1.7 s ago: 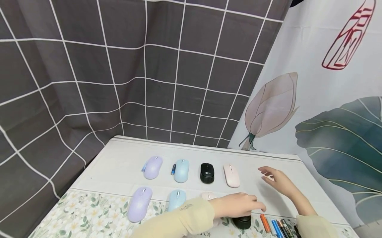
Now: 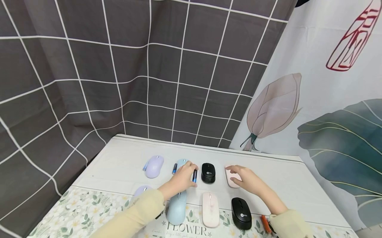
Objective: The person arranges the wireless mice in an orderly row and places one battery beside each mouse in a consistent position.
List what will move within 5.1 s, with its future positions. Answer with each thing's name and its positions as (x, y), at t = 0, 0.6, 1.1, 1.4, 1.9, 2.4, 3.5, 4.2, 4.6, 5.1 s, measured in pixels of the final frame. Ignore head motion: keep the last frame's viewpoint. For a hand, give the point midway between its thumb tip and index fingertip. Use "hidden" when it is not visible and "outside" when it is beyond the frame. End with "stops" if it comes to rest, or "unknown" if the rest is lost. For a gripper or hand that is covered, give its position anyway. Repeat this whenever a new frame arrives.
left hand: (200, 178) (202, 176) (202, 177) (201, 178) (205, 173) (203, 170) (202, 166) (213, 168) (235, 186) (259, 219)
right hand: (232, 174) (219, 176) (209, 170) (209, 172) (209, 171) (209, 171) (209, 171) (215, 155) (245, 161) (276, 179)

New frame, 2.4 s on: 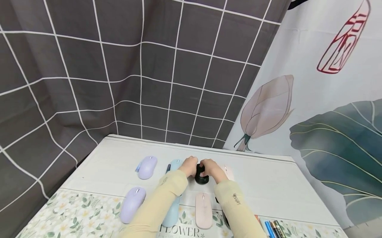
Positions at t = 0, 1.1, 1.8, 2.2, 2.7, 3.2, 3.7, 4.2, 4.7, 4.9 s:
left hand: (197, 171) (196, 167) (207, 169) (229, 186) (251, 219) (266, 228) (268, 231) unknown
right hand: (203, 172) (203, 172) (209, 156) (238, 162) (268, 179) (284, 187) (286, 189) (284, 189) (278, 189) (275, 188)

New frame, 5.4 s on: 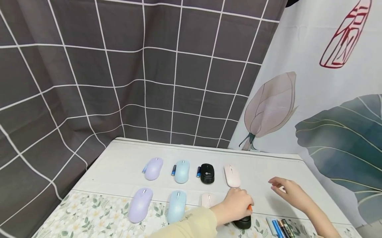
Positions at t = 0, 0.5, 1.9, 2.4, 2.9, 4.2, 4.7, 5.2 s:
orange battery: (249, 208) (229, 194) (208, 188) (210, 185) (221, 175) hidden hidden hidden
left hand: (257, 210) (236, 198) (214, 190) (215, 188) (225, 177) (227, 175) (228, 173) (240, 183)
right hand: (273, 188) (263, 188) (232, 174) (231, 174) (232, 175) (232, 174) (231, 173) (246, 174)

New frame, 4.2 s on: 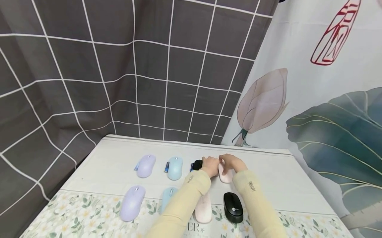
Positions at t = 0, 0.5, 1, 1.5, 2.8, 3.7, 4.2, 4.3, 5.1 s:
silver-gray battery: (262, 220) (262, 220) (262, 220) (262, 220) hidden hidden hidden hidden (236, 211)
left hand: (220, 171) (222, 169) (233, 179) (257, 206) (286, 232) (272, 226) (265, 222) (265, 221) (242, 216)
right hand: (225, 170) (224, 169) (239, 170) (266, 178) (286, 189) (286, 190) (284, 190) (284, 189) (273, 185)

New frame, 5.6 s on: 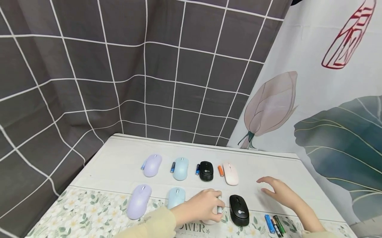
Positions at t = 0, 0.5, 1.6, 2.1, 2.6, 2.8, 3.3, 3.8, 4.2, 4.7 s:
silver-gray battery: (220, 206) (198, 199) (150, 199) (128, 196) (119, 201) (119, 202) (123, 201) (126, 200) (130, 198) (130, 197)
left hand: (226, 213) (204, 206) (155, 207) (133, 196) (122, 204) (123, 204) (126, 203) (130, 204) (132, 201) (133, 201)
right hand: (262, 189) (242, 190) (194, 212) (159, 220) (142, 208) (143, 201) (138, 202) stops

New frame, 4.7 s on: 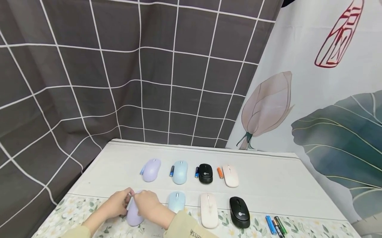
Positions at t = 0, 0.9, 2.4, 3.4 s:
left hand: (132, 207) (135, 191) (217, 201) (268, 209)
right hand: (138, 209) (144, 211) (258, 184) (296, 177)

